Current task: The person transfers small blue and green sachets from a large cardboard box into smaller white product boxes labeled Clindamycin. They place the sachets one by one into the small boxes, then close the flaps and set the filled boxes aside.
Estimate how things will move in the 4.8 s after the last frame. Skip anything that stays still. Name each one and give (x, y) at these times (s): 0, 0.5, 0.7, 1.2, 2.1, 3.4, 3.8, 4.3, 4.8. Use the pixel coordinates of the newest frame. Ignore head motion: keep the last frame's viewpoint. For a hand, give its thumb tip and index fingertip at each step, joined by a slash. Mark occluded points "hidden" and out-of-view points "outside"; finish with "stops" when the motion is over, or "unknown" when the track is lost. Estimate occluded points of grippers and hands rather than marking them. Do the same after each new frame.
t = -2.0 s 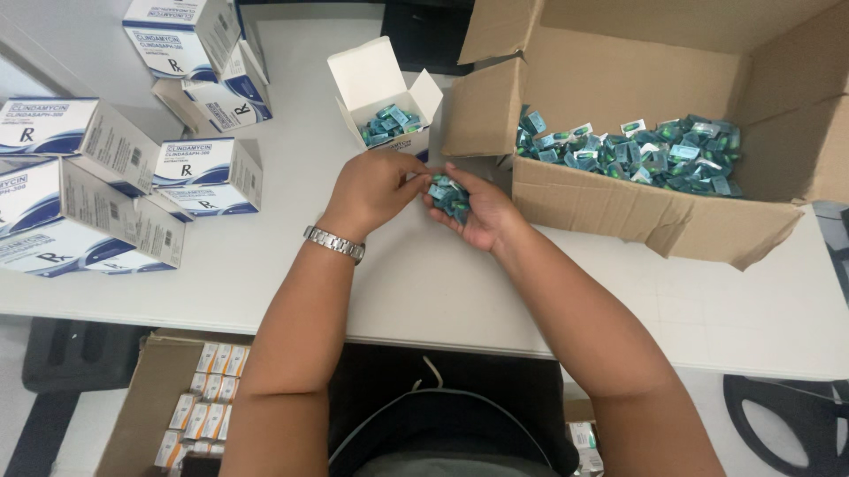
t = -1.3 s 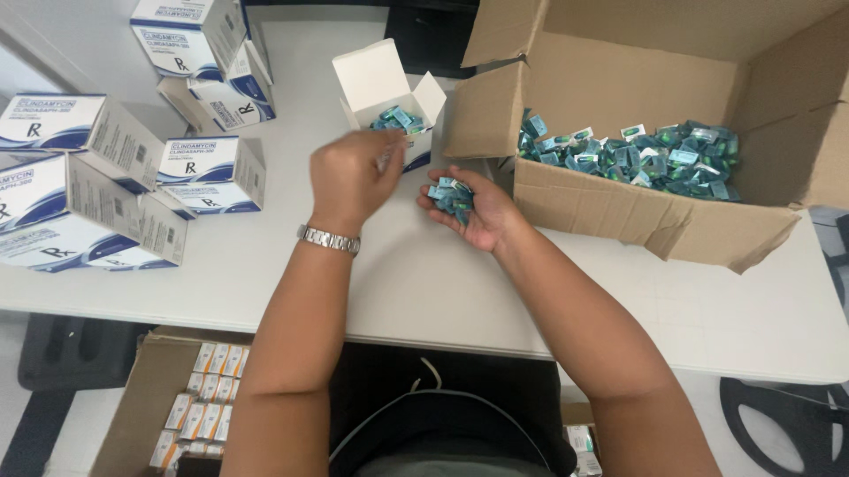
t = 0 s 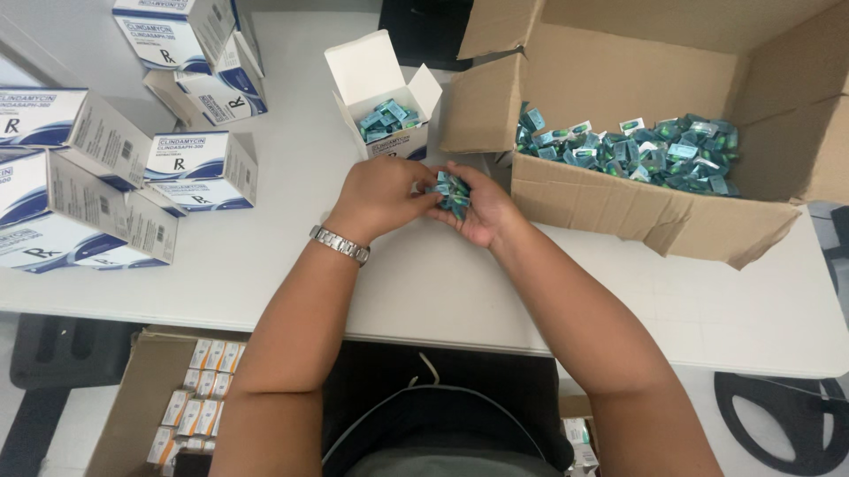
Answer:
left hand: (438, 200)/(433, 187) (377, 124)/(365, 102) (391, 132)/(383, 112) (433, 199)/(430, 195) (421, 187)/(430, 179) (375, 124)/(375, 118) (423, 159)/(425, 143) (417, 157)/(415, 150) (411, 158)/(414, 148)

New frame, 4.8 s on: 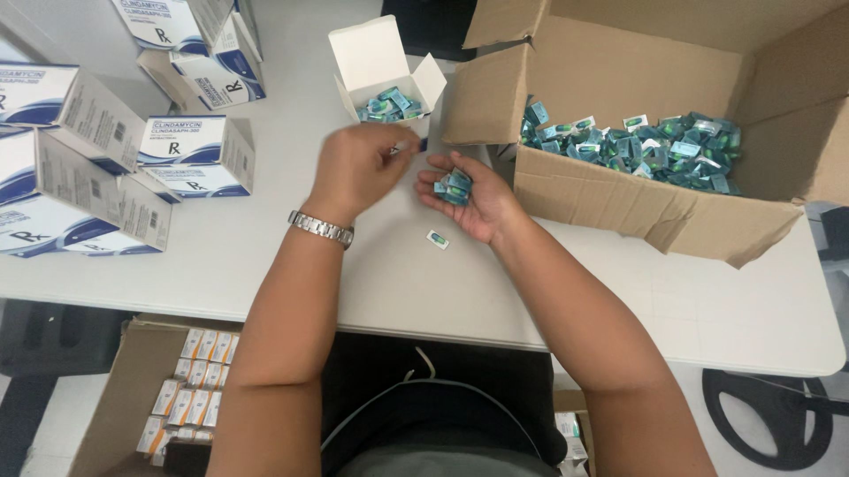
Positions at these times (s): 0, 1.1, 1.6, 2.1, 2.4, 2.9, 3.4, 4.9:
small white and green sachet: (438, 238) (438, 238) (451, 223) (401, 135) hidden hidden hidden hidden
left hand: (413, 149)/(416, 139) (393, 117)/(381, 102) (438, 222)/(440, 206) (401, 142)/(397, 130) (404, 144)/(406, 123) (431, 193)/(435, 185) (415, 173)/(420, 166) (397, 128)/(389, 88)
right hand: (458, 154)/(433, 163) (465, 146)/(441, 152) (467, 147)/(449, 149) (463, 149)/(445, 153) (454, 155)/(428, 159) (456, 153)/(428, 160) stops

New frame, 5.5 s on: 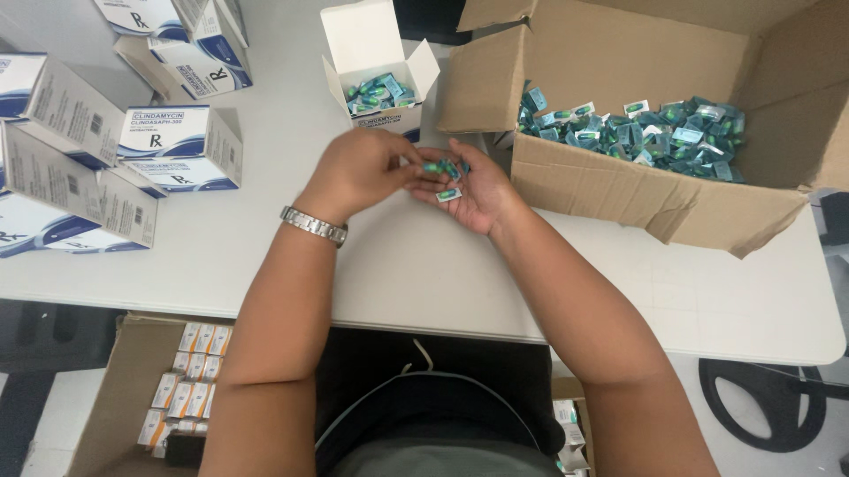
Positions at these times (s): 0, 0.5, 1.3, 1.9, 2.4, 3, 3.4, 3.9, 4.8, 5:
handful of blue and green sachets: (450, 179) (449, 175) (455, 178) (455, 169) (458, 167) (468, 163) (469, 160) hidden hidden hidden
left hand: (413, 172)/(413, 165) (403, 129)/(403, 104) (382, 102)/(371, 63) (441, 191)/(441, 178) (415, 131)/(411, 111) (410, 124)/(401, 87) (434, 139)/(427, 115) (449, 156)/(446, 153) (425, 132)/(428, 128) (413, 122)/(418, 114)
right hand: (455, 139)/(421, 155) (457, 139)/(424, 155) (457, 139)/(420, 153) (458, 138)/(424, 151) (459, 137)/(424, 154) (461, 136)/(424, 151) (465, 134)/(423, 149) (470, 126)/(415, 153) (559, 27)/outside (554, 128)/(548, 80)

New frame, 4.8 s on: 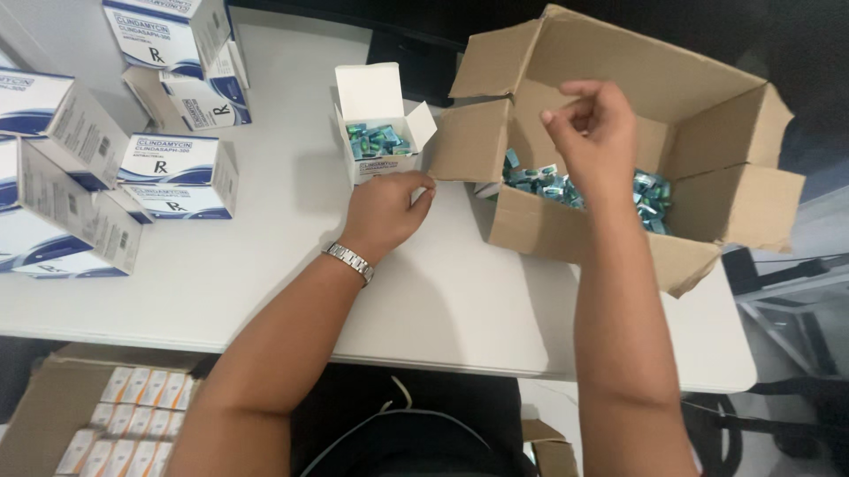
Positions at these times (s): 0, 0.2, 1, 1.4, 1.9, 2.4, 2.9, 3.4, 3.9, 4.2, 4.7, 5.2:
white and blue Clindamycin box: (381, 146) (381, 146) (383, 150) (391, 173) (395, 175) (390, 176) (387, 179) (380, 174) (382, 169) (381, 168) (379, 162) (377, 161)
small blue sachet: hidden hidden (527, 96) (408, 132) hidden hidden hidden hidden hidden hidden hidden hidden
left hand: (431, 193)/(433, 189) (424, 184)/(427, 177) (383, 178)/(328, 92) (381, 205)/(345, 125) (377, 200)/(364, 147) (369, 197)/(362, 167) (371, 199)/(363, 171) (364, 188)/(342, 136) (357, 153)/(352, 138) (360, 157)/(351, 138) (360, 163)/(350, 135) (365, 173)/(358, 143)
right hand: (542, 124)/(563, 102) (528, 198)/(523, 160) (516, 102)/(520, 96) (400, 139)/(402, 130) (569, 94)/(571, 76) (461, 148)/(451, 129) (388, 174)/(428, 95) (387, 170)/(392, 154) (391, 173)/(383, 167) (390, 164)/(389, 144) (360, 184)/(366, 140) (365, 194)/(375, 125)

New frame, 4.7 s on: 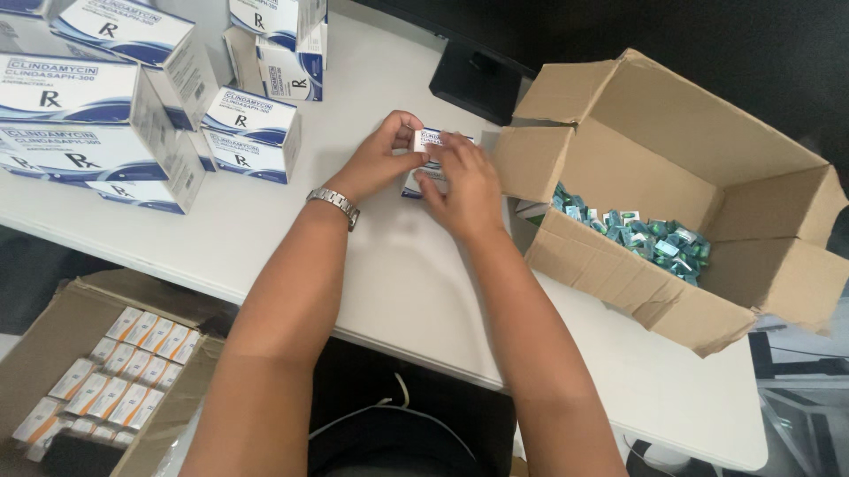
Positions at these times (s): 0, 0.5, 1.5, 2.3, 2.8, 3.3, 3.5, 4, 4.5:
white and blue Clindamycin box: (434, 163) (431, 162) (223, 84) (237, 81) stops
white and blue Clindamycin box: (276, 16) (276, 16) (276, 16) (276, 16) (386, 9) (438, 176) (428, 175) (411, 176) (416, 177)
left hand: (424, 159)/(420, 132) (427, 169)/(426, 140) (410, 148)/(406, 122) (412, 140)/(405, 141) (401, 137)/(387, 109) (434, 193)/(439, 141) (430, 185)/(429, 138) (402, 123)/(392, 105) (409, 131)/(416, 130)
right hand: (421, 178)/(437, 138) (422, 188)/(446, 127) (224, 139)/(226, 54) (265, 15)/outside (378, 17)/outside (488, 155)/(454, 164) (466, 173)/(471, 136) (419, 204)/(465, 147) (418, 208)/(440, 164)

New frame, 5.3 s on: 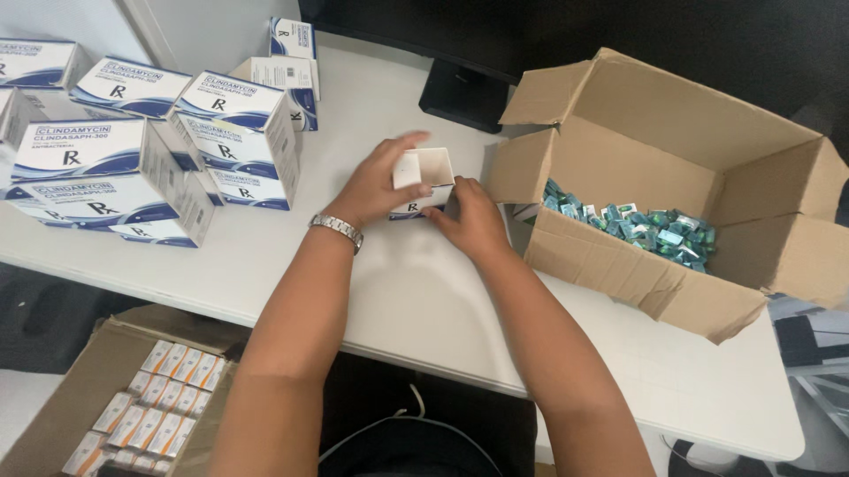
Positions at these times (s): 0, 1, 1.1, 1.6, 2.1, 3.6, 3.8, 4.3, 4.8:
white and blue Clindamycin box: (423, 182) (430, 180) (431, 181) (431, 183) (437, 182) (419, 163) (418, 162) (421, 169) (424, 171)
handful of blue and green sachets: hidden hidden hidden hidden (621, 219) (441, 215) (426, 224) (432, 241) (440, 245)
left hand: (426, 191)/(423, 145) (424, 197)/(394, 151) (427, 197)/(395, 151) (430, 200)/(399, 150) (432, 201)/(401, 151) (416, 182)/(377, 137) (415, 181)/(377, 138) (416, 188)/(380, 142) (417, 192)/(386, 135)
right hand: (426, 214)/(449, 190) (454, 285)/(464, 241) (492, 280)/(473, 222) (622, 222)/(644, 214) (621, 251)/(614, 217) (432, 234)/(438, 206) (420, 237)/(430, 207) (427, 230)/(436, 219) (443, 217)/(438, 204)

